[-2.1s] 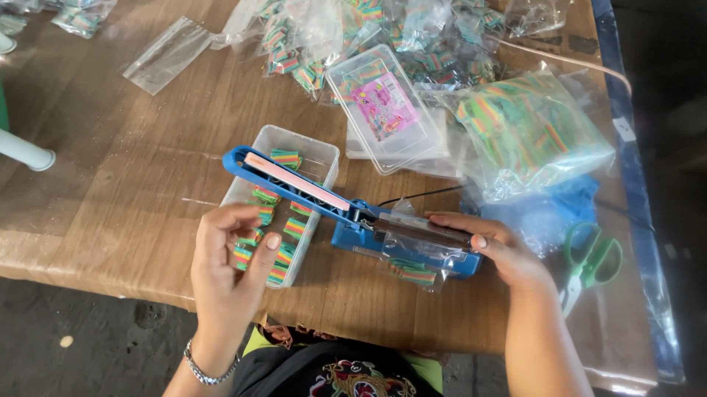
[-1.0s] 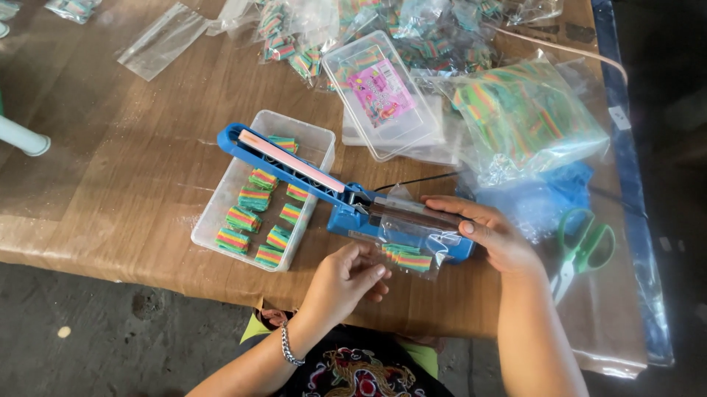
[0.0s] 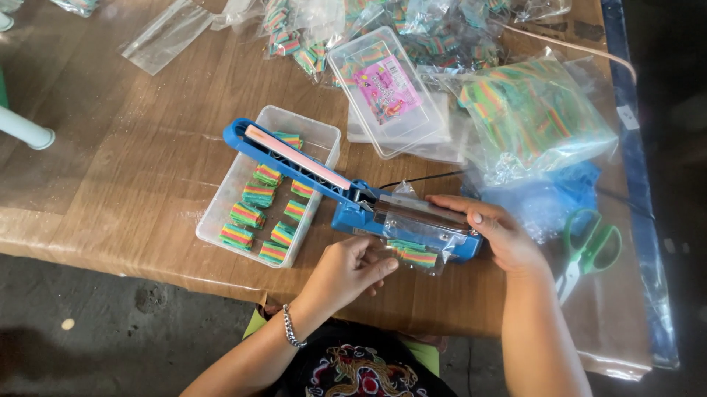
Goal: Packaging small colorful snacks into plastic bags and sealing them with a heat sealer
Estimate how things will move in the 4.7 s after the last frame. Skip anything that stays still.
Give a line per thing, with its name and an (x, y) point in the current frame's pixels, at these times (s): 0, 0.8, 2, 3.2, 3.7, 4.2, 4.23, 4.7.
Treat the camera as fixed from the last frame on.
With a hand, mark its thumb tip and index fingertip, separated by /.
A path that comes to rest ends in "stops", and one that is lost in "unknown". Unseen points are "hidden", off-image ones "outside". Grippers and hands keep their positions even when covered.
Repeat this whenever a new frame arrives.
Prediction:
small clear bag with rainbow candy: (416, 238) (415, 239) (420, 235) (444, 235) stops
left hand: (391, 264)/(385, 257) (388, 259)/(387, 257) (391, 258)/(387, 266) (254, 217)/(248, 196) (259, 133)/(269, 113) (369, 148)/(373, 124) (373, 150)/(379, 127) (454, 181)/(456, 157)
right hand: (468, 215)/(433, 202) (468, 218)/(433, 203) (480, 190)/(432, 200) (475, 196)/(433, 198) stops

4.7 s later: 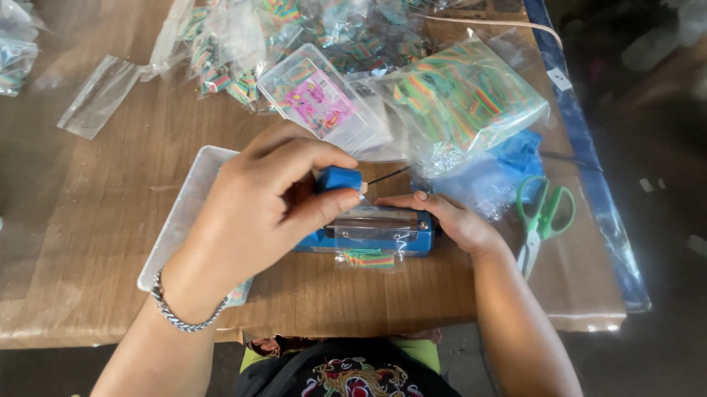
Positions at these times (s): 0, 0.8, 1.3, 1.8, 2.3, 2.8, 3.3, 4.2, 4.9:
blue heat sealer: (326, 234) (319, 218) (319, 218) (319, 218) (317, 218) (318, 217) (320, 215) (314, 228) (313, 224)
left hand: (354, 194)/(349, 172) (426, 237)/(418, 210) (431, 226)/(428, 209) (427, 227)/(424, 216) (426, 223)/(422, 219) (427, 224)/(423, 220) (427, 227)/(423, 215) (158, 189)/(173, 162) (132, 225)/(131, 188)
right hand: (413, 192)/(377, 203) (423, 198)/(404, 202) (421, 200)/(405, 209) (423, 196)/(407, 214) (425, 194)/(409, 211) (424, 188)/(406, 207) (427, 186)/(409, 199) (424, 188)/(379, 198) (408, 206)/(398, 184)

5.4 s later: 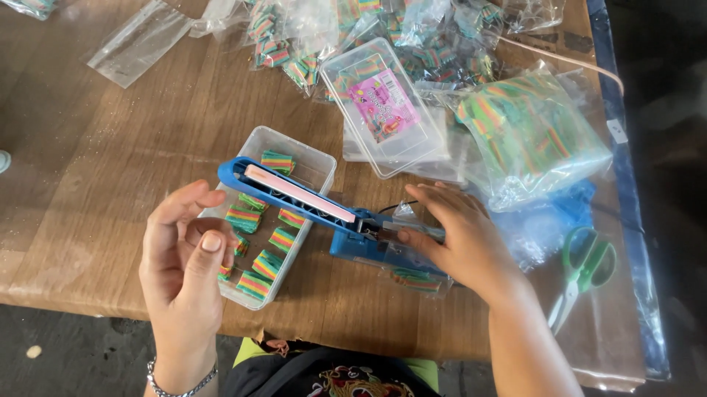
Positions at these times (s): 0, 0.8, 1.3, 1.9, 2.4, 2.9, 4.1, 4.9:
small clear bag with rainbow candy: (418, 265) (423, 258) (424, 250) (428, 247) (437, 245) (433, 248) (425, 247) (423, 247)
left hand: (209, 234)/(201, 192) (237, 242)/(245, 215) (252, 247)/(261, 228) (256, 252)/(263, 232) (275, 269)/(284, 248) (325, 300)/(335, 281) (324, 304)/(341, 284) (212, 212)/(201, 185)
right hand: (405, 235)/(410, 188) (441, 216)/(424, 217) (444, 217)/(431, 203) (450, 233)/(439, 176) (462, 238)/(454, 173) (451, 210)/(448, 160) (439, 213)/(422, 174) (435, 213)/(423, 176)

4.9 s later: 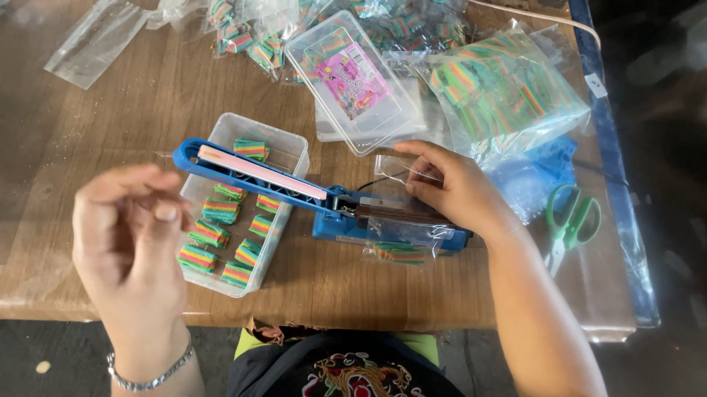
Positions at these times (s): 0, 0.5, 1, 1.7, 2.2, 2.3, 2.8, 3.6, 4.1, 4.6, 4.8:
blue heat sealer: (345, 214) (345, 214) (436, 218) (334, 205) (333, 208) (333, 209) (342, 213) stops
small clear bag with rainbow candy: (402, 221) (403, 220) (412, 254) (391, 170) (392, 169) (392, 167) (392, 172) stops
left hand: (168, 202)/(153, 175) (215, 140)/(253, 123) (473, 220)/(480, 187) (458, 225)/(452, 223) (463, 228)/(453, 222) (463, 226)/(452, 222) (458, 221)/(454, 224) (454, 219)/(464, 215) (455, 229)/(467, 216) (454, 230)/(466, 209) (460, 226)/(473, 204)
right hand: (411, 185)/(395, 149) (412, 186)/(397, 150) (412, 188)/(396, 151) (419, 191)/(395, 149) (416, 191)/(396, 143) (416, 189)/(397, 144) (421, 175)/(405, 145) (427, 169)/(407, 144) stops

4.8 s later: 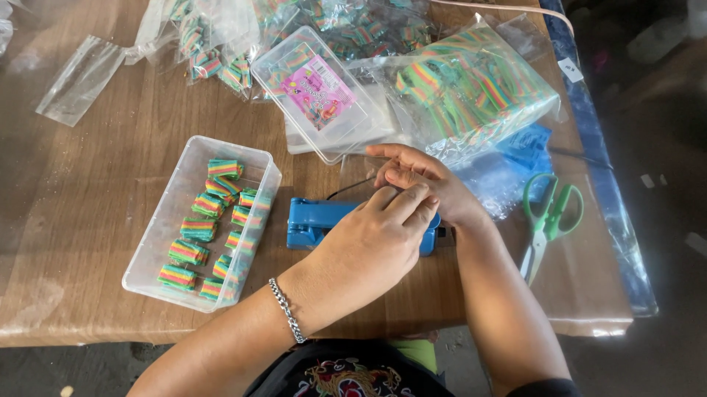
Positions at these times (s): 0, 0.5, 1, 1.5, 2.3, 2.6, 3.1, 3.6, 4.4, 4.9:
blue heat sealer: (323, 217) (298, 213) (314, 225) (313, 223) stops
small clear bag with rainbow candy: (359, 179) (389, 255) (369, 221) (372, 218) (367, 230) (371, 231) (373, 222) (379, 208) (388, 234) (351, 229)
left hand: (416, 225)/(426, 202) (397, 213)/(409, 175) (160, 194)/(152, 141) (127, 215)/(120, 167) (123, 261)/(119, 222) (120, 268)/(119, 231) (121, 271)/(129, 238) (139, 300)/(153, 258) (354, 304)/(356, 280) (319, 297)/(323, 278)
right hand: (389, 172)/(370, 149) (390, 175)/(367, 151) (388, 178)/(371, 148) (396, 180)/(384, 141) (392, 194)/(389, 187) (397, 192)/(393, 187) (394, 190)/(391, 185) (405, 177)/(405, 171) (423, 155)/(419, 139) (406, 165)/(390, 146)

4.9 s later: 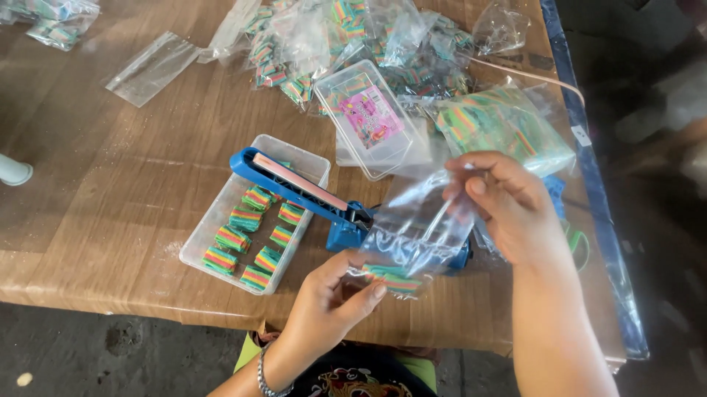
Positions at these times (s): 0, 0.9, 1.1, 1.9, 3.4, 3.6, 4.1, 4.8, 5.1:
small clear bag with rainbow candy: (415, 232) (157, 64) (173, 94) (192, 111) (125, 145) (202, 258) (233, 288) (253, 285) (252, 283)
left hand: (381, 287)/(383, 272) (146, 106)/(136, 108) (159, 121)/(155, 124) (190, 153)/(189, 142) (129, 209)/(95, 165) (184, 300)/(154, 232) (203, 329)/(217, 300) (206, 332)/(225, 295) (208, 331)/(221, 294)
right hand: (473, 185)/(455, 168) (524, 284)/(521, 269) (509, 274)/(509, 262) (512, 267)/(512, 258) unknown

